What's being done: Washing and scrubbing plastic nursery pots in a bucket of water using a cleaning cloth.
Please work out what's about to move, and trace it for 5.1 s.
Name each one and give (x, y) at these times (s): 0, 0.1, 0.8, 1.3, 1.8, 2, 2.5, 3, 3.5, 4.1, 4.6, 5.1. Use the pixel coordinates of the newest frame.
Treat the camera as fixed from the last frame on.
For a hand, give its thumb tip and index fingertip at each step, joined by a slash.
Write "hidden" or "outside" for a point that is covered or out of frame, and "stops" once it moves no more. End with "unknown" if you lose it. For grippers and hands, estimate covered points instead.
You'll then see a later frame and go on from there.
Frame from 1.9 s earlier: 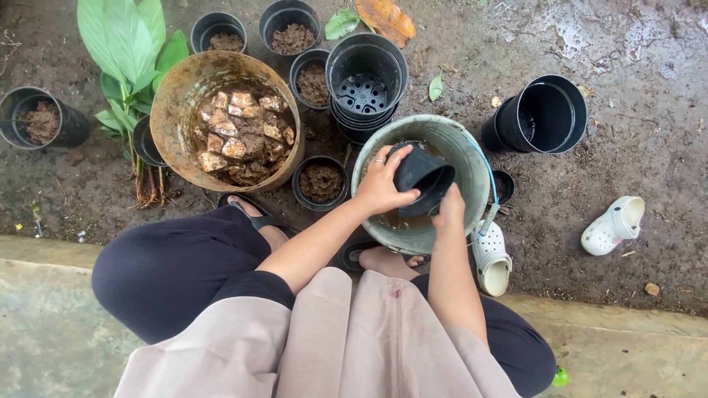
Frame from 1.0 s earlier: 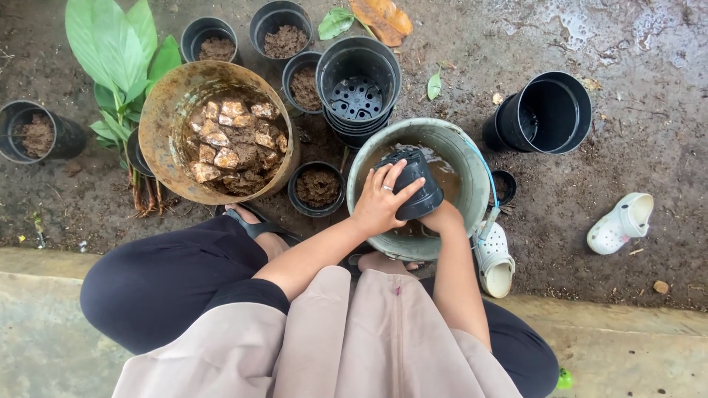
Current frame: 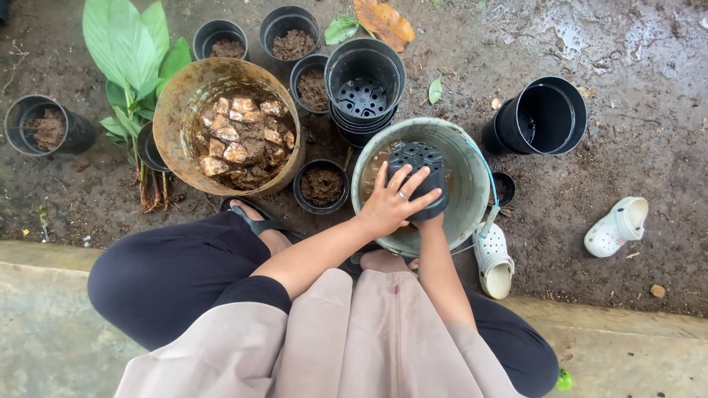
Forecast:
small black plastic nursery pot: (418, 180) (418, 182) (415, 180) (416, 182) (473, 156) (542, 139) (568, 114) (534, 112) stops
larger gray-black plastic nursery pot: (364, 81) (364, 81) (364, 81) (364, 81) (364, 81) (364, 81) (364, 81) (364, 81) (364, 81) (371, 77) (408, 125) (416, 146)
green cleaning cloth: hidden hidden hidden hidden hidden hidden (396, 189) (396, 189) (396, 189) (396, 189) (396, 189) (412, 193)
left hand: (403, 217)/(440, 193) (402, 218)/(438, 195) (404, 212)/(435, 198) (405, 216)/(427, 184) (441, 180)/(438, 150) (467, 199)/(473, 183) (464, 202)/(467, 192) (444, 179)/(446, 159) (370, 143)/(365, 132) (355, 133)/(341, 123) (387, 140)/(364, 96) (404, 166)/(383, 115)
right hand: (424, 203)/(436, 193) (423, 196)/(433, 188) (431, 189)/(427, 191) (438, 190)/(436, 176) (483, 177)/(493, 167) (528, 167)/(536, 167) (558, 138)/(547, 142) (485, 142)/(484, 138) (401, 101)/(404, 106) (397, 108)/(405, 101) (439, 145)/(444, 129) (426, 171)/(423, 172)

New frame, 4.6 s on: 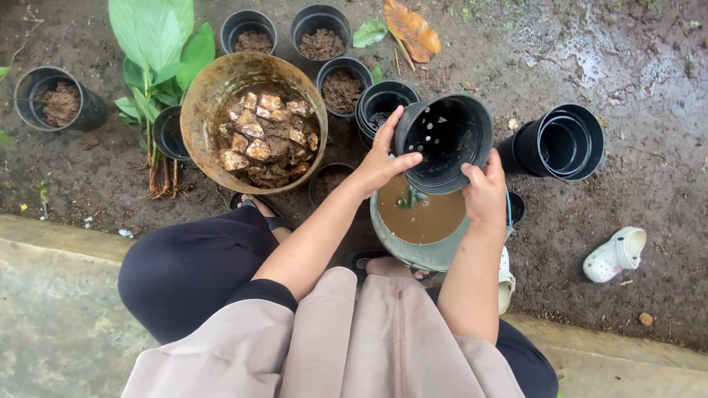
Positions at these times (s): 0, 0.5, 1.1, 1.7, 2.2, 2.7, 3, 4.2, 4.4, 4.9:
larger gray-black plastic nursery pot: (444, 143) (452, 165) (445, 171) (434, 200) stops
green cleaning cloth: (410, 198) (426, 204) (444, 211) (466, 205) (445, 196) (420, 187) (425, 188) (413, 191) (420, 185) (429, 187)
left hand: (420, 154)/(398, 107) (433, 182)/(416, 128) (437, 211)/(440, 157) (425, 201)/(410, 169) (416, 194)/(412, 173) (413, 199)/(414, 170) (412, 201)/(414, 170) (411, 202)/(414, 170) (414, 199)/(414, 168) (423, 194)/(415, 168)
right hand: (465, 163)/(472, 148) (444, 185)/(439, 185) (432, 219)/(441, 204) (483, 212)/(479, 191) (457, 205)/(453, 189) (412, 201)/(428, 180) (419, 198)/(431, 180) (402, 190)/(414, 192) (410, 187)/(410, 186) (420, 178)/(421, 178)

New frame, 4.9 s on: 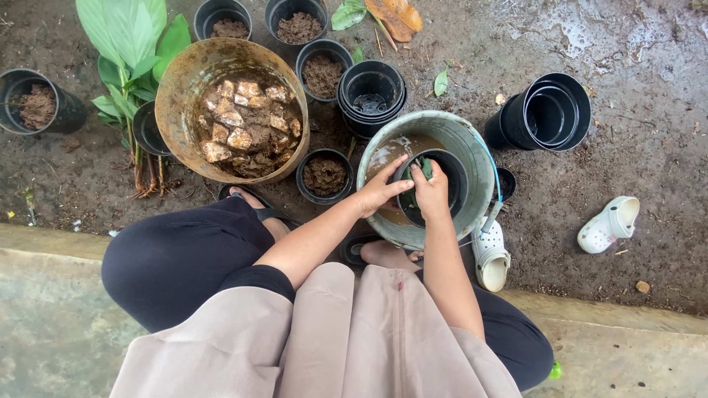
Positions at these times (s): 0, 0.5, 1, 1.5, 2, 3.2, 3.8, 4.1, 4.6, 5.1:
larger gray-black plastic nursery pot: (430, 187) (427, 189) (423, 164) (424, 160) (423, 169) (431, 177) (428, 174) (432, 175) (433, 174) (442, 184)
green cleaning cloth: (420, 172) (447, 166) (449, 185) hidden hidden (407, 167) (408, 179) (414, 177) (417, 179) (420, 187)
left hand: (414, 181)/(405, 154) (421, 192)/(411, 160) (419, 200)/(423, 154) (415, 198)/(426, 152) (413, 206)/(428, 163) (403, 181)/(411, 139) (411, 183)/(410, 140) (417, 183)/(414, 141) (428, 174)/(416, 144) (439, 178)/(425, 153)
right hand: (410, 164)/(412, 165) (442, 165)/(453, 167) (437, 184)/(449, 190) (413, 204)/(426, 187) (407, 205)/(425, 195) (397, 178)/(417, 167) (402, 172)/(399, 165) (404, 176)/(405, 167) (410, 183)/(414, 164) (414, 186)/(421, 167)

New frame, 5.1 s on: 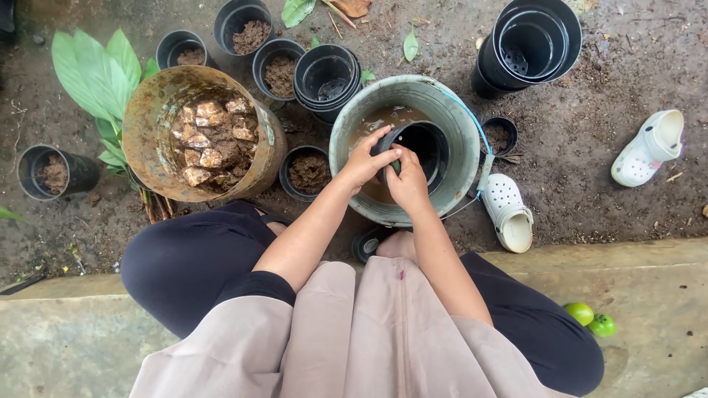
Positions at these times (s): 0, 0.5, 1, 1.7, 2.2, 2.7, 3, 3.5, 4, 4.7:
larger gray-black plastic nursery pot: (413, 156) (406, 155) (415, 167) (409, 163) (401, 168) (393, 169) (386, 165) (373, 132) (374, 118) (382, 120)
green cleaning cloth: (395, 165) (392, 166) (394, 162) (397, 154) (412, 138) (414, 124) (420, 127) (406, 173) (420, 169) (423, 171)
left hand: (404, 152)/(390, 129) (398, 152)/(383, 128) (397, 164)/(393, 132) (393, 163)/(382, 131) (385, 158)/(376, 134) (383, 168)/(373, 135) (377, 166)/(365, 132) (378, 166)/(362, 119) (376, 161)/(366, 116) (380, 163)/(376, 116)
right hand: (388, 165)/(392, 144) (383, 168)/(385, 147) (385, 166)/(385, 152) (390, 144)/(380, 155) (423, 129)/(426, 120) (419, 118)/(434, 114) (403, 131)/(436, 122) (401, 151)/(406, 161) (413, 160)/(425, 157) (411, 171)/(417, 169)

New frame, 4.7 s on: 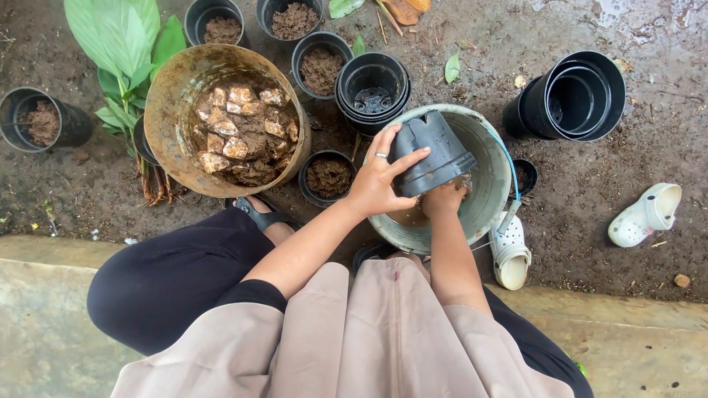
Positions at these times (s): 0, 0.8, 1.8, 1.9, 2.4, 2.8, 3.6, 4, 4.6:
larger gray-black plastic nursery pot: (430, 154) (421, 162) (432, 193) (432, 192) (432, 186) (431, 187) (435, 188) (431, 189) (424, 192)
green cleaning cloth: (445, 201) (447, 204) hidden hidden (404, 192) (400, 198) (423, 160) (432, 171) (433, 147)
left hand: (416, 195)/(428, 151) (419, 200)/(422, 155) (399, 194)/(404, 153) (400, 200)/(406, 156) (402, 165)/(409, 147) (406, 163)/(411, 147) (412, 168)/(413, 153) (417, 182)/(407, 154) (408, 186)/(405, 153)
right hand: (429, 196)/(434, 193) (440, 188)/(451, 188) (404, 175)/(426, 155) (403, 175)/(417, 166) (398, 178)/(399, 176) (391, 200)/(395, 192) (416, 160)/(429, 154) (446, 156)/(454, 163) (428, 154)/(432, 143)

